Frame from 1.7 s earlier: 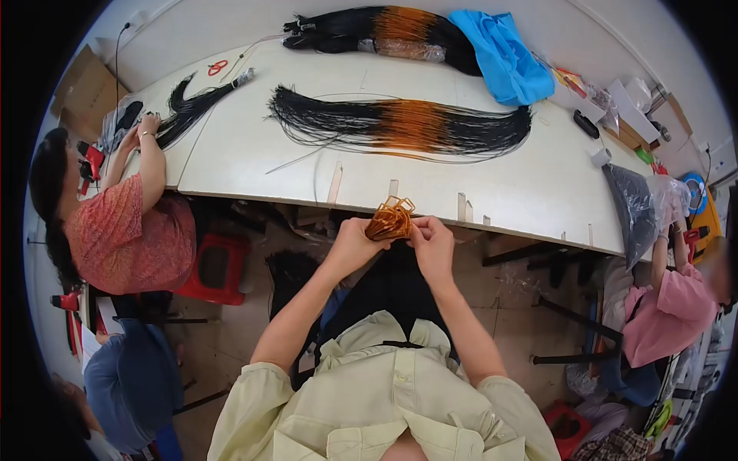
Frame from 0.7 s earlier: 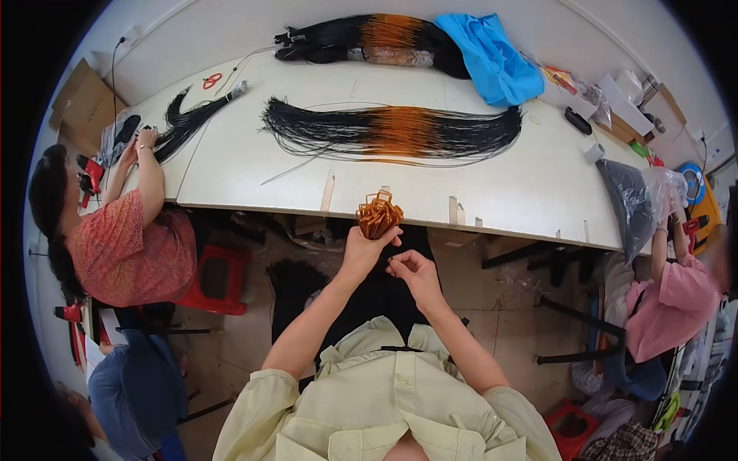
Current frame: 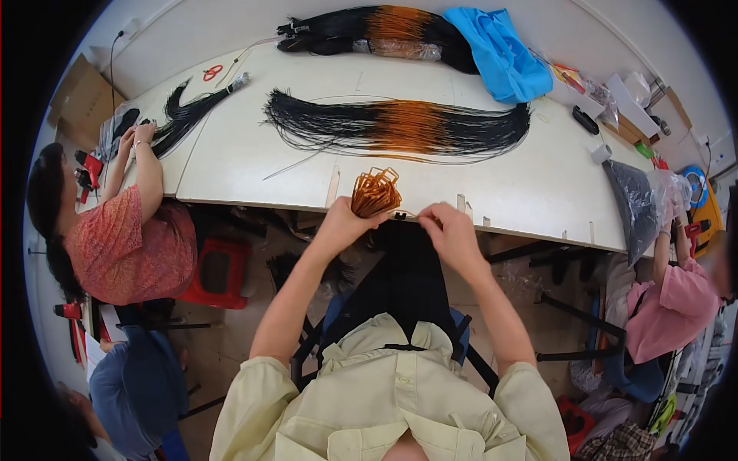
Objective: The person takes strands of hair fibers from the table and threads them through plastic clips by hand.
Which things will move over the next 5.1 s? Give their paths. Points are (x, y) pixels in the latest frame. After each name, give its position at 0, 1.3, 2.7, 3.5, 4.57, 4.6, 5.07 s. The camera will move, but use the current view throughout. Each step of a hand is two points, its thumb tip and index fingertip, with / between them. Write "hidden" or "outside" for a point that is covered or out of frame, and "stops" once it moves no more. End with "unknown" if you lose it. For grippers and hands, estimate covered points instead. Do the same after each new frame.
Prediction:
bundle of bent orange and black strands: (375, 194) (373, 186) (390, 239) (383, 217) (161, 233) (161, 233) (360, 154)
single black and orange strand: (404, 213) (409, 202) (405, 229) hidden hidden hidden hidden
left hand: (383, 218)/(377, 219) (384, 208)/(378, 210) (388, 260)/(387, 255) (400, 231)/(403, 233) (192, 203)/(209, 198) (193, 202)/(208, 197) (372, 181)/(364, 176)
right hand: (423, 223)/(421, 224) (438, 205)/(440, 205) (401, 235)/(400, 232) (425, 241)/(421, 240) (476, 102)/(478, 101) (480, 96)/(482, 96) (422, 199)/(420, 204)

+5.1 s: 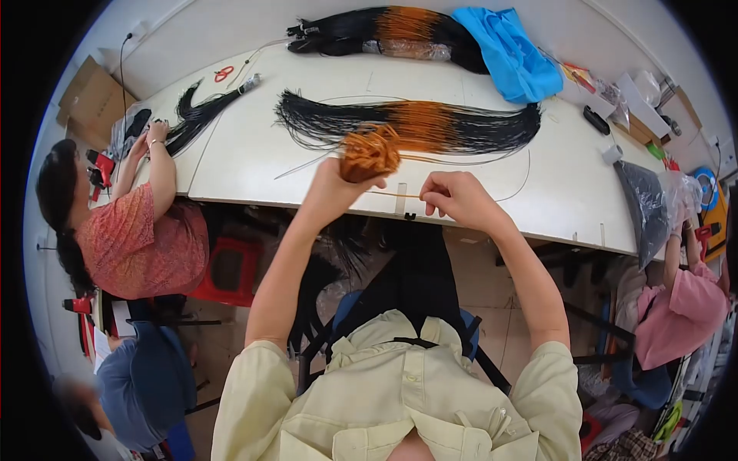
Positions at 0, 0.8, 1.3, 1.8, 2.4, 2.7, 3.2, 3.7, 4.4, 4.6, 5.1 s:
bundle of bent orange and black strands: (369, 153) (392, 184) (389, 182) (369, 187) (382, 187) (393, 192) (392, 193) (395, 210) (374, 215) (387, 211) (389, 218)
single black and orange strand: (398, 195) (428, 197) (411, 205) (400, 205) (403, 210) (410, 212) (410, 212) (413, 220) (410, 231) (411, 234) hidden
left hand: (381, 180)/(373, 175) (392, 207)/(382, 204) (392, 208)/(382, 204) (374, 210)/(362, 210) (383, 212)/(374, 205) (390, 217)/(386, 204) (386, 218)/(383, 207) (396, 234)/(391, 227) (391, 231)/(391, 233) (404, 228)/(405, 230) (404, 223)/(408, 222)
right hand: (431, 198)/(429, 203) (458, 199)/(457, 198) (428, 206)/(428, 205) (429, 205)/(429, 205) (425, 210)/(425, 209) (424, 212)/(423, 211) (424, 213)/(423, 212) (420, 226)/(421, 225) (407, 253)/(406, 250) (405, 260)/(403, 258) (444, 185)/(443, 181)

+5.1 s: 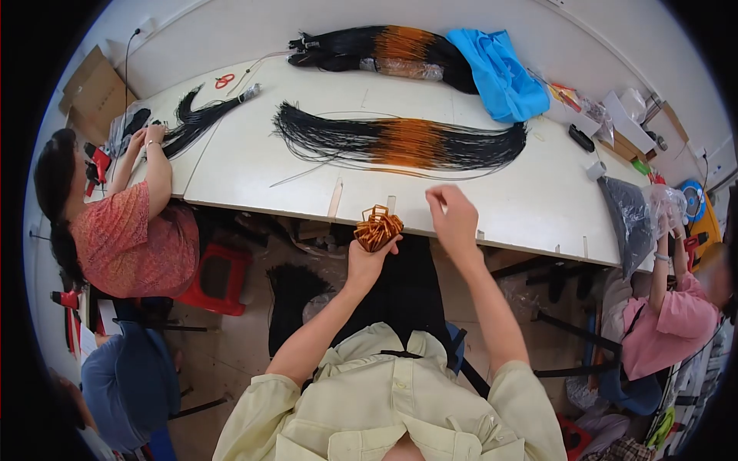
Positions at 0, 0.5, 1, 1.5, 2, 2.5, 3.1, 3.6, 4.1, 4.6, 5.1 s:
bundle of bent orange and black strands: (378, 228) (282, 212) (224, 212) (386, 187) (365, 195) (362, 197) (385, 204) (382, 204) (382, 217) (358, 244) (390, 229)
single black and orange strand: hidden hidden (395, 168) (404, 213) (393, 215) (391, 217) (399, 222) (398, 222) (400, 229) (397, 240) (396, 255)
left hand: (392, 234)/(396, 233) (313, 201)/(315, 199) (263, 197)/(268, 195) (390, 207)/(384, 209) (370, 217)/(363, 217) (368, 220)/(361, 220) (386, 226)/(379, 218) (384, 228)/(378, 218) (384, 240)/(379, 234) (376, 255)/(375, 254) (399, 245)/(400, 248)
right hand: (432, 198)/(430, 195) (422, 147)/(422, 143) (428, 170)/(425, 172) (425, 216)/(423, 218) (417, 215)/(417, 216) (416, 216)/(417, 217) (411, 223)/(411, 222) (410, 224)/(409, 222) (407, 232)/(406, 231) (397, 256)/(394, 254) (392, 275)/(390, 275)

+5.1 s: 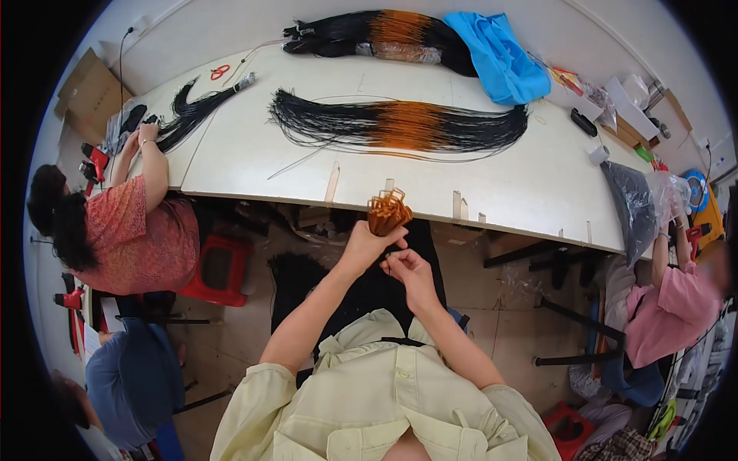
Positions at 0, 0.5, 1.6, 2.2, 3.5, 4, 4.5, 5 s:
bundle of bent orange and black strands: (389, 212) (387, 220) (369, 148) (376, 174) (372, 175) (377, 178) (370, 172) (380, 187)
single black and orange strand: hidden hidden (387, 194) (413, 190) (410, 191) (403, 195) (387, 201) (397, 206)
left hand: (398, 228)/(399, 231) (391, 232)/(395, 230) (371, 173)/(363, 173) (377, 198)/(370, 194) (373, 200)/(367, 195) (378, 202)/(370, 198) (375, 194)/(368, 190) (378, 210)/(374, 202)
right hand: (392, 259)/(389, 259) (421, 132)/(419, 129) (418, 189)/(418, 192) (443, 193)/(444, 193) (444, 195)/(444, 195) (425, 194)/(424, 191) (412, 205)/(410, 203) (412, 210)/(410, 206)

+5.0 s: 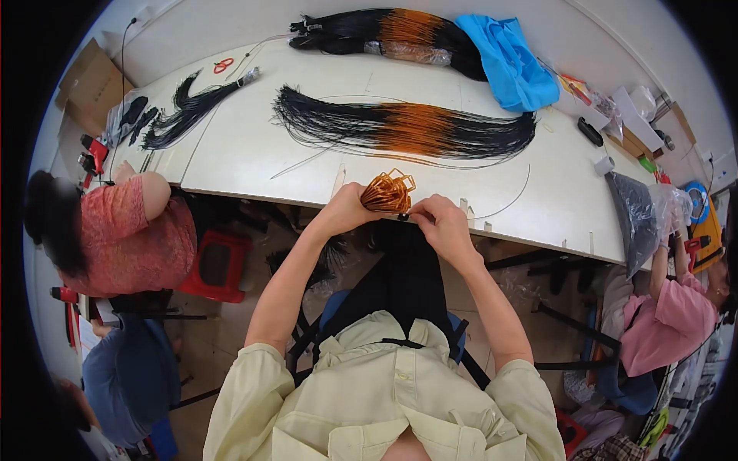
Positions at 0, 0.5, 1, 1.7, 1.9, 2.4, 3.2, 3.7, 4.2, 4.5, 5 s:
bundle of bent orange and black strands: (387, 192) (390, 208) (358, 227) (382, 223) (329, 226) (227, 211) (401, 184) (391, 183) (363, 184) (362, 183) (390, 193)
single black and orange strand: (404, 213) (406, 224) (401, 231) hidden hidden hidden hidden hidden hidden hidden hidden
single black and orange strand: hidden hidden hidden hidden (398, 156) (474, 67) (411, 204) (416, 202) (394, 204) (394, 204) (405, 212)
left hand: (385, 217)/(380, 207) (390, 233)/(387, 225) (380, 246)/(380, 244) (398, 232)/(401, 230) (357, 224)/(357, 221) (263, 187)/(273, 190) (395, 205)/(381, 202) (393, 207)/(381, 205) (366, 208)/(353, 207) (366, 209)/(358, 204) (388, 215)/(382, 208)
right hand: (419, 217)/(417, 214) (413, 229)/(411, 227) (401, 250)/(398, 249) (442, 204)/(441, 200) (417, 156)/(417, 153) (473, 81)/(475, 77) (428, 199)/(426, 202) (437, 200)/(435, 197) (421, 206)/(422, 207) (422, 207)/(423, 207) (420, 215)/(419, 213)

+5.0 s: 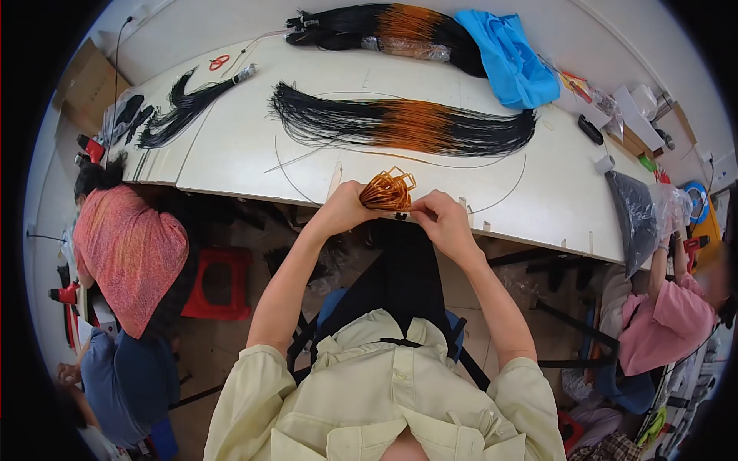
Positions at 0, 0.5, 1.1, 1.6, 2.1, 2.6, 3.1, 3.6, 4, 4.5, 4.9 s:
bundle of bent orange and black strands: (387, 191) (386, 193) (387, 201) (365, 238) (389, 216) (326, 219) (238, 214) (375, 163) (372, 179) (364, 180) (383, 184)
single black and orange strand: (402, 211) (401, 213) (404, 217) (400, 228) (398, 245) hidden hidden hidden hidden hidden hidden
single black and orange strand: hidden hidden hidden hidden hidden (392, 154) (463, 65) (389, 203) (396, 204) (393, 202) (399, 207)
left hand: (385, 214)/(379, 206) (380, 216)/(374, 208) (380, 226)/(377, 216) (377, 253)/(377, 252) (401, 234)/(402, 237) (358, 214)/(364, 216) (276, 191)/(291, 197) (375, 185)/(365, 186) (377, 206)/(367, 207) (370, 206)/(363, 208) (384, 209)/(375, 204)
right hand: (418, 214)/(417, 212) (415, 215)/(414, 213) (416, 222)/(416, 220) (401, 243)/(399, 241) (393, 260)/(391, 259) (412, 156)/(412, 152) (466, 100)/(462, 94) (421, 206)/(420, 205) (418, 206)/(419, 207) (419, 205)/(419, 206) (413, 208)/(414, 210)

